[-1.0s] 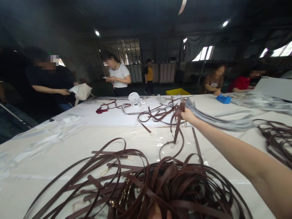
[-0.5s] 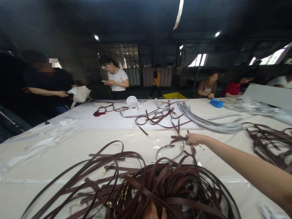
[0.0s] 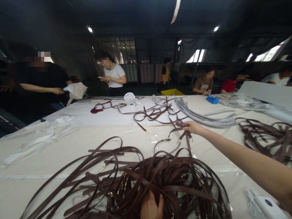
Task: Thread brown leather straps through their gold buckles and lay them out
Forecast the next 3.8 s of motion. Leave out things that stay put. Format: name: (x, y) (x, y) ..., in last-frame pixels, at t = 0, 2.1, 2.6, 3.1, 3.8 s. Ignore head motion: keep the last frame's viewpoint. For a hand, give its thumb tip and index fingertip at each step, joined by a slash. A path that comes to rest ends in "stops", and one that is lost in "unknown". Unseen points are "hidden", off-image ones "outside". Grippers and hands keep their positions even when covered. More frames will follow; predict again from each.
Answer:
left hand: (157, 195)/(151, 188) (169, 203)/(159, 196) outside/(166, 213) unknown

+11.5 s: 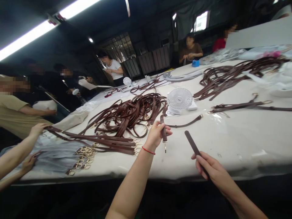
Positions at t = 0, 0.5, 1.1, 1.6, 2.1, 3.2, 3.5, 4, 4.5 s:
short brown strap with gold buckle: (163, 129) (165, 147) (166, 150) (172, 136) (166, 144) (157, 140) (165, 142) (163, 141) (159, 138)
long brown leather strap: (200, 158) (176, 160) (189, 155) (207, 156) (189, 157) (178, 162) (175, 156) stops
left hand: (165, 124)/(163, 124) (162, 136)/(162, 137) (159, 156)/(161, 164) (145, 131)/(147, 126) (181, 155)/(183, 160) (163, 148)/(163, 150) (174, 151)/(177, 156) (170, 150)/(172, 153) (168, 148)/(168, 151)
right hand: (197, 155)/(192, 158) (169, 163)/(171, 166) (182, 136)/(179, 141) (197, 144)/(198, 144) (183, 160)/(184, 162) (181, 169)/(185, 175) (177, 160)/(178, 167) (179, 161)/(183, 170) (181, 163)/(183, 167)

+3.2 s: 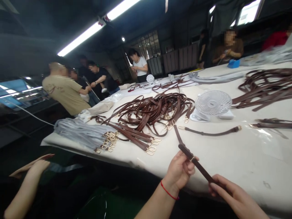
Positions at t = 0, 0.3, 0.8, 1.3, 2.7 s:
short brown strap with gold buckle: (181, 141) (190, 145) (188, 144) (183, 140) (190, 146)
long brown leather strap: (204, 172) (201, 164) (203, 166) (201, 166) (225, 174)
left hand: (188, 152)/(187, 154) (201, 159)/(204, 164) (197, 156)/(197, 160) (194, 153)/(193, 156) (206, 161)/(202, 161)
right hand: (208, 181)/(210, 188) (205, 170)/(203, 177) (206, 172)/(210, 183) (208, 174)/(210, 179) (225, 169)/(216, 165)

